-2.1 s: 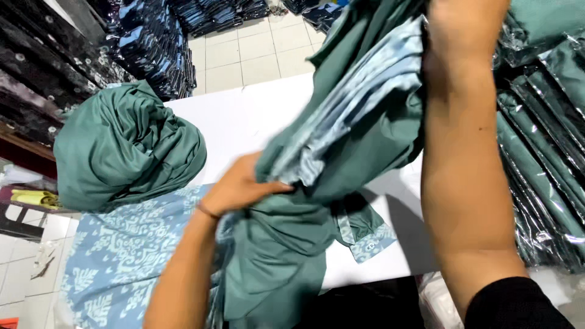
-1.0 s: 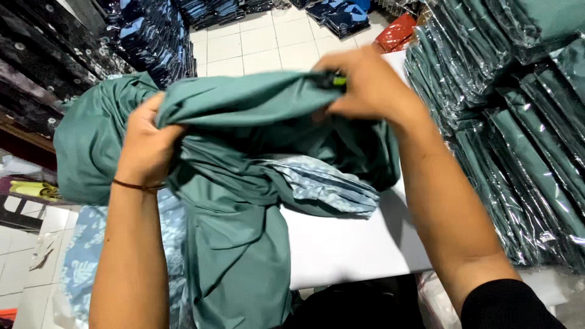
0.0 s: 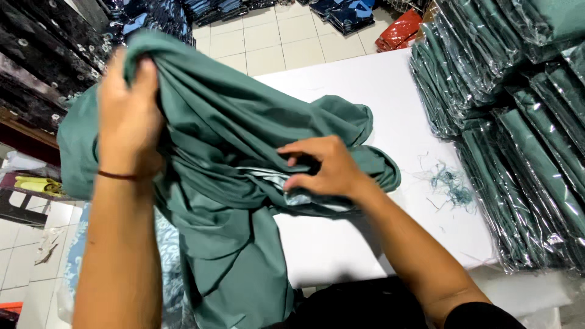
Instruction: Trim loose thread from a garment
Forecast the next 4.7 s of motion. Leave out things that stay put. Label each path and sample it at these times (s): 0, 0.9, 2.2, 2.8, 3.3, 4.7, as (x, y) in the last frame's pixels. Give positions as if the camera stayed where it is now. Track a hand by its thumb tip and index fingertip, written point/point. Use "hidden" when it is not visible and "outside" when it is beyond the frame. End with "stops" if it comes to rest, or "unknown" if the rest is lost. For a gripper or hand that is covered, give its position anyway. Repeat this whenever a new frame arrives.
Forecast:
green garment with blue patterned panel: (242, 164) (288, 197) (268, 191) (271, 195) (277, 186) (254, 186)
left hand: (148, 60)/(155, 46) (300, 174)/(278, 150) (225, 168)/(214, 170) (228, 165)/(217, 168) (242, 157)/(212, 140) (153, 121)/(153, 139)
right hand: (283, 188)/(282, 156) (318, 99)/(311, 108) (277, 206)/(283, 182) (333, 163)/(334, 165) (290, 214)/(292, 178) (304, 172)/(303, 130)

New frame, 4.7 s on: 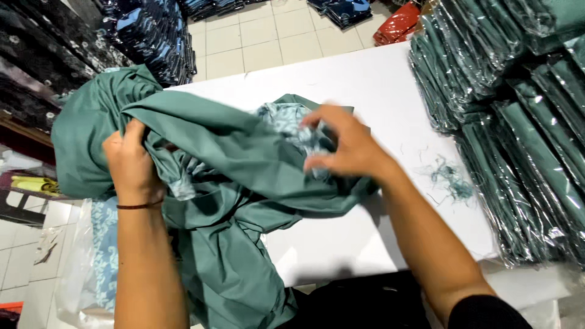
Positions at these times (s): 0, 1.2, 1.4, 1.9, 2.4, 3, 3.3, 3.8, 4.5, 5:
green garment with blue patterned panel: (251, 183) (265, 181) (267, 182) (263, 176) (273, 175) (272, 176) (272, 178) (270, 176) stops
teal and yellow thread snips: hidden hidden hidden (334, 123) (319, 145) (317, 151) (316, 155) (314, 161) (311, 181) (313, 180)
left hand: (147, 118)/(147, 137) (258, 141)/(264, 139) (273, 145)/(277, 154) (250, 143)/(254, 135) (285, 137)/(283, 133) (292, 150)/(291, 149) (274, 144)/(276, 151) (277, 149)/(277, 156) (281, 153)/(283, 158) (279, 155)/(281, 159)
right hand: (303, 167)/(301, 125) (313, 166)/(311, 130) (280, 157)/(278, 143) (307, 123)/(319, 122) (295, 145)/(298, 143) (299, 159)/(297, 163) (299, 176)/(298, 158) (312, 167)/(301, 135) (298, 181)/(290, 181) (298, 180)/(290, 177)

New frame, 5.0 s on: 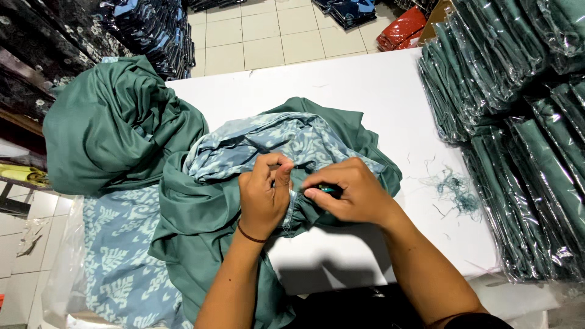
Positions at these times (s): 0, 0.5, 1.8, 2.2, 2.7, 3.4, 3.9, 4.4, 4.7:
teal and yellow thread snips: (322, 189) (327, 190) hidden hidden (327, 172) (332, 169) (343, 160) (337, 149) (332, 146)
left hand: (287, 162)/(289, 166) (238, 159)/(254, 168) (318, 172)/(323, 166) (291, 153)/(298, 154) (296, 158)/(299, 160) (301, 163)/(305, 165) (318, 170)/(323, 164) (316, 150)/(316, 153) (303, 134)/(305, 141)
right hand: (306, 189)/(298, 185) (305, 190)/(310, 186) (339, 150)/(344, 156) (335, 153)/(340, 135) (317, 173)/(315, 165) (311, 179)/(315, 154) (323, 159)/(323, 152) (320, 144)/(320, 138) (311, 142)/(310, 131)

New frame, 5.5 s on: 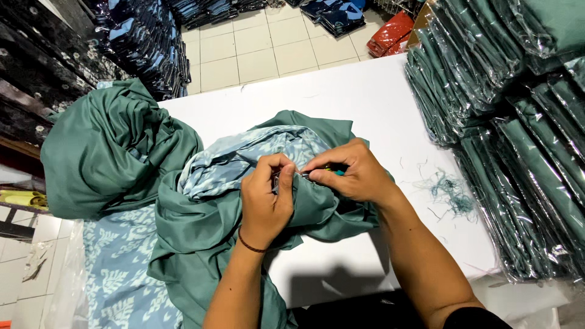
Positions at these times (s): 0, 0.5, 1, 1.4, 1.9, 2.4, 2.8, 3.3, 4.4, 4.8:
teal and yellow thread snips: (327, 171) (327, 175) (328, 179) (327, 181) (326, 182) (326, 183) (330, 180) (331, 190) stops
left hand: (288, 163)/(291, 167) (289, 166)/(293, 171) (292, 170)/(296, 174) (295, 172)/(298, 175) (296, 173)/(298, 176) (292, 172)/(295, 176) (304, 184)/(304, 186) (295, 181)/(292, 188) (311, 187)/(308, 191) (311, 189)/(309, 191)
right hand: (305, 174)/(303, 171) (308, 179)/(308, 177) (308, 181)/(310, 181) (308, 185)/(310, 183) (306, 185)/(309, 184) (304, 204)/(308, 175) (307, 193)/(315, 173) (309, 207)/(312, 183) (314, 202)/(318, 196) (314, 202)/(319, 197)

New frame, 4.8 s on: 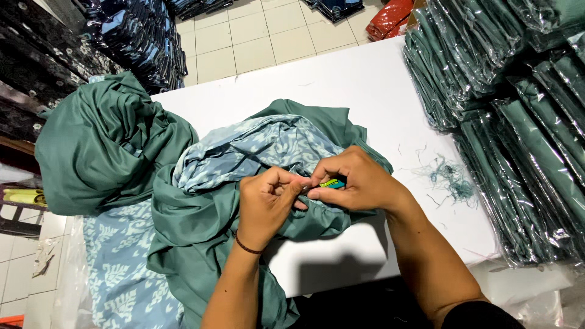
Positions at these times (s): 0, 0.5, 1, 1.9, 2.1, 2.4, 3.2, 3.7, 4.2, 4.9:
teal and yellow thread snips: (327, 184) (326, 177) (332, 172) (341, 170) (339, 169) (332, 176) (326, 185) (328, 185) (334, 186) (337, 175)
left hand: (306, 179)/(304, 181) (291, 173)/(290, 174) (308, 187)/(313, 182) (293, 179)/(301, 178) (288, 176)/(295, 175) (289, 172)/(294, 174) (290, 178)/(294, 179) (293, 179)/(300, 180) (298, 183)/(305, 185) (301, 183)/(296, 179)
right hand: (309, 192)/(314, 188) (311, 192)/(307, 163) (313, 186)/(308, 165) (318, 187)/(318, 161) (316, 183)/(311, 165) (312, 189)/(309, 163) (304, 189)/(305, 186) (307, 188)/(308, 185) (311, 190)/(314, 186) (313, 188)/(311, 160)

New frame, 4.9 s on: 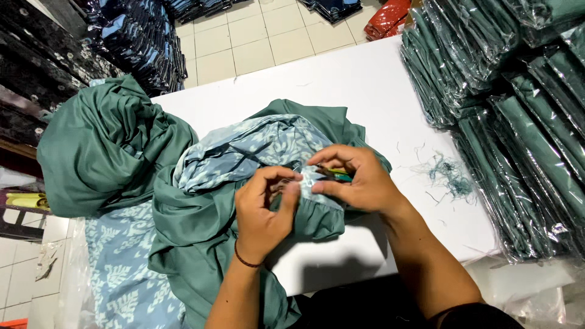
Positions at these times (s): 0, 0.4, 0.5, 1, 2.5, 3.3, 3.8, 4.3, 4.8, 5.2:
green garment with blue patterned panel: (263, 185) (261, 185) (261, 185) (260, 185) (265, 181) (305, 171) (285, 175) (282, 173) (285, 173) (264, 185)
teal and yellow thread snips: (335, 174) (335, 172) (335, 172) (329, 175) (381, 179) (385, 192) (375, 195) (375, 195) (399, 188) (366, 218)
left hand: (298, 181)/(293, 178) (301, 182)/(302, 184) (294, 177)/(294, 182) (310, 177)/(304, 166) (418, 139)/(423, 136) (460, 146)/(464, 145) (434, 120)/(469, 115) (404, 153)/(452, 124) (373, 180)/(370, 165) (327, 208)/(323, 188)
right hand: (311, 187)/(308, 159) (312, 181)/(312, 165) (314, 181)/(313, 166) (309, 183)/(311, 164) (360, 178)/(362, 163) (381, 195)/(400, 200) (361, 194)/(362, 185) (365, 198)/(367, 186) (377, 189)/(383, 177) (346, 207)/(344, 211)

